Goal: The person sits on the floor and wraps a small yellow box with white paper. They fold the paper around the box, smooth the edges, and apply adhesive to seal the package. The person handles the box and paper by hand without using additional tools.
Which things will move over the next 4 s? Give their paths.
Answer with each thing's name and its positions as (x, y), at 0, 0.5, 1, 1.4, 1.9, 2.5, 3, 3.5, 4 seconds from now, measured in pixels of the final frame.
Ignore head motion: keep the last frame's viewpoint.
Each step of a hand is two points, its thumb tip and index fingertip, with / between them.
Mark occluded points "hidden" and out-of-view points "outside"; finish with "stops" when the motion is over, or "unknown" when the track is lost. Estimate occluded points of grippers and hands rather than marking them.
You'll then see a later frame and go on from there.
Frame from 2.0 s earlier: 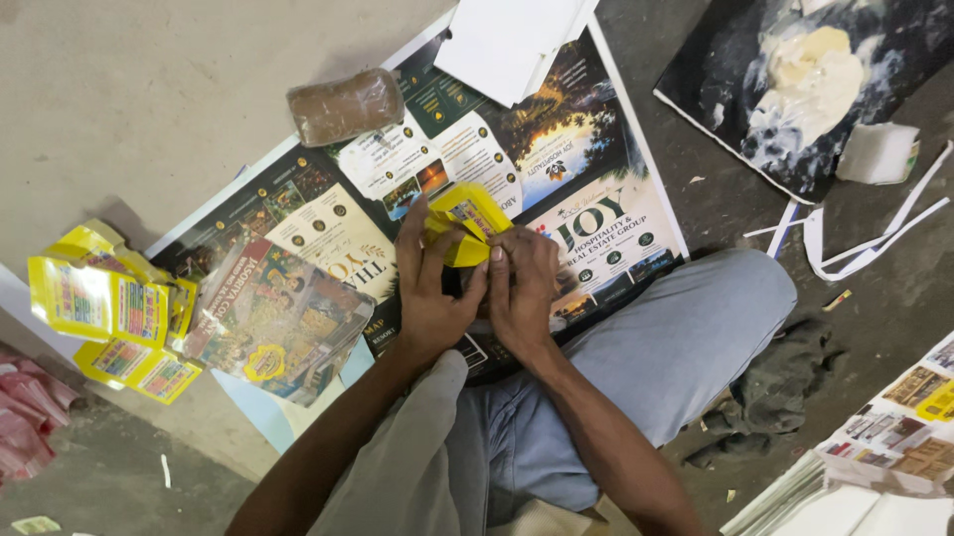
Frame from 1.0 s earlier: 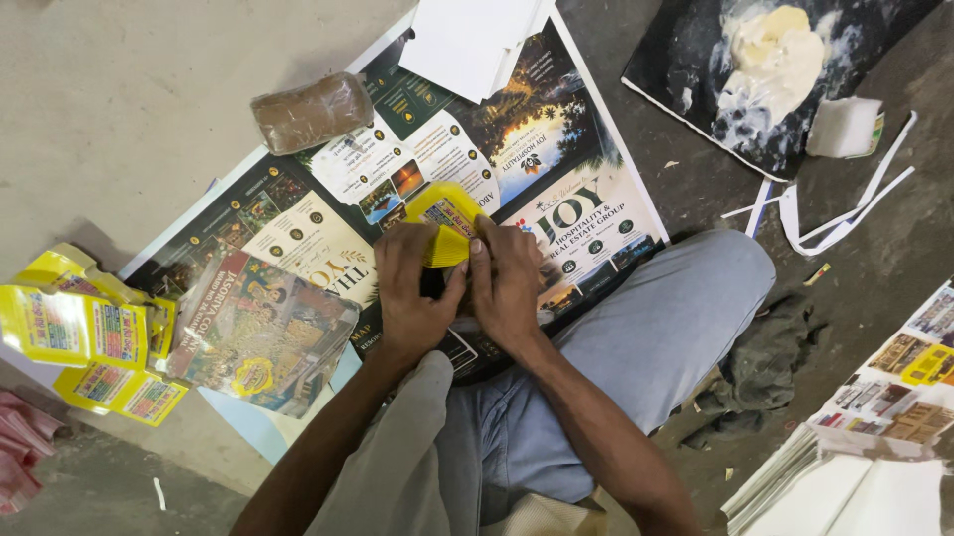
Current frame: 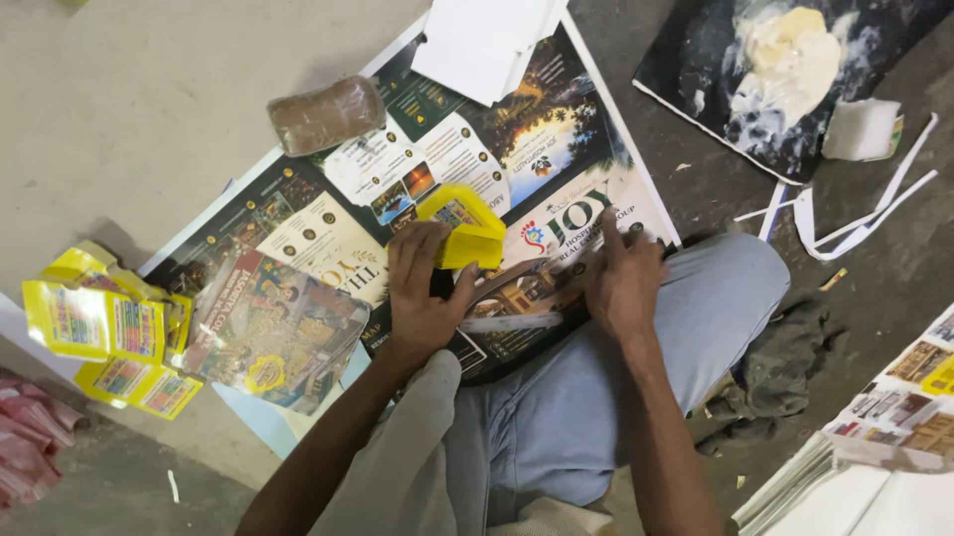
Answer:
right hand: (603, 261)/(604, 215) (485, 245)/(489, 219) (485, 244)/(487, 228) stops

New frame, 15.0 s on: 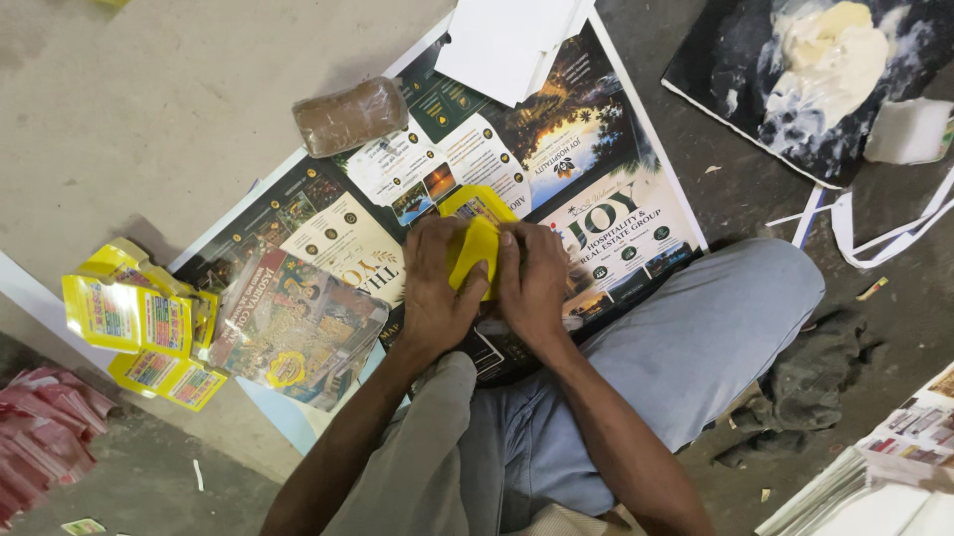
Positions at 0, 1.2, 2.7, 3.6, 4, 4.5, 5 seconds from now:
left hand: (481, 265)/(465, 224) (479, 263)/(462, 221) (478, 262)/(460, 220) (460, 254)/(455, 208) (484, 233)/(479, 203) (484, 198)/(477, 187) (491, 167)/(501, 116)
right hand: (507, 238)/(509, 229) (504, 244)/(506, 226) (502, 245)/(504, 233) (483, 259)/(497, 206) (491, 225)/(495, 202) (508, 231)/(512, 216) (515, 238)/(516, 218)

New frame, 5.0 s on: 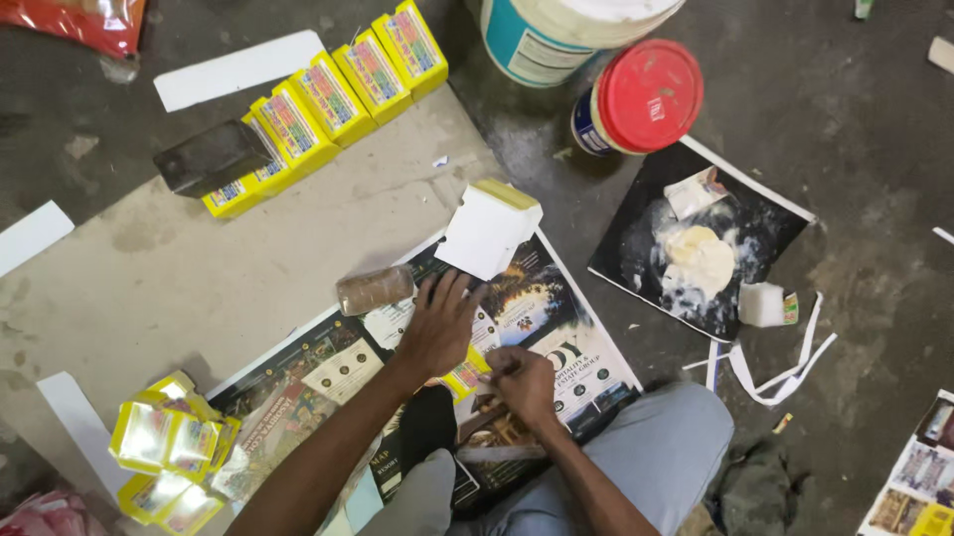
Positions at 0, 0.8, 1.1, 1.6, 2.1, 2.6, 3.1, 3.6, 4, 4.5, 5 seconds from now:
stack of yellow printed cartons: (467, 372) (438, 368) (441, 366) (414, 356) (420, 356) (423, 358) (420, 358) (438, 372) (450, 373) (437, 359) (452, 362)
brown tape-wrapped block: (376, 289) (376, 289) (376, 289) (376, 289) (363, 280) (451, 336) (468, 293) (482, 289) (482, 289) (482, 289) (475, 295)
left hand: (472, 317)/(480, 281) (421, 368)/(411, 349) (424, 362)/(423, 349) (401, 348)/(398, 327) (392, 345)/(398, 333) (396, 347)/(397, 334) (392, 346)/(394, 331) (407, 381)/(398, 359) (413, 370)/(417, 361) (416, 371)/(406, 368) (425, 356)/(425, 352)
right hand: (491, 374)/(492, 357) (458, 382)/(461, 336) (442, 384)/(468, 324) (440, 375)/(453, 350) (359, 284)/(310, 253) (454, 360)/(460, 326) (456, 315)/(452, 285) (462, 389)/(466, 340) (460, 378)/(476, 326) (467, 357)/(469, 335) (475, 319)/(478, 285)

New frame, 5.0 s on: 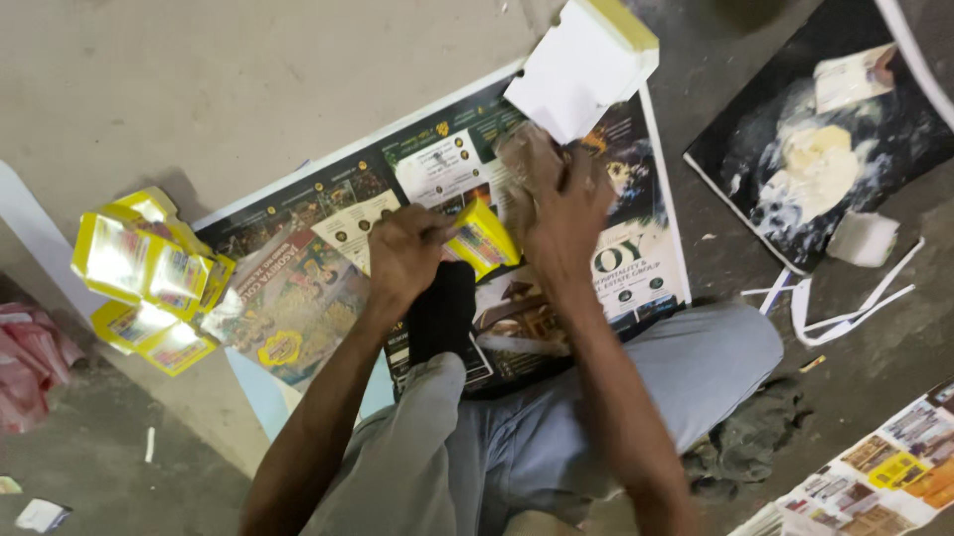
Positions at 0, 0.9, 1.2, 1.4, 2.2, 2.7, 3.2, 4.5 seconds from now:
stack of yellow printed cartons: (480, 240) (477, 233) (482, 238) (484, 240) (494, 244) (466, 276) (481, 271) (484, 263)
brown tape-wrapped block: (528, 164) (506, 270) (423, 102) (402, 88) stops
left hand: (451, 228)/(450, 223) (454, 224)/(453, 220) (461, 215)/(460, 199) (493, 233)/(475, 205) (479, 254)/(485, 216) (447, 288)/(459, 242) (468, 272)/(470, 237) (479, 235)/(484, 211)
right hand: (518, 195)/(534, 152) (507, 233)/(508, 205) (439, 118)/(400, 82) (460, 168)/(441, 124) (520, 263)/(558, 238) (485, 281)/(502, 229) (488, 251)/(477, 212) (471, 259)/(492, 228)

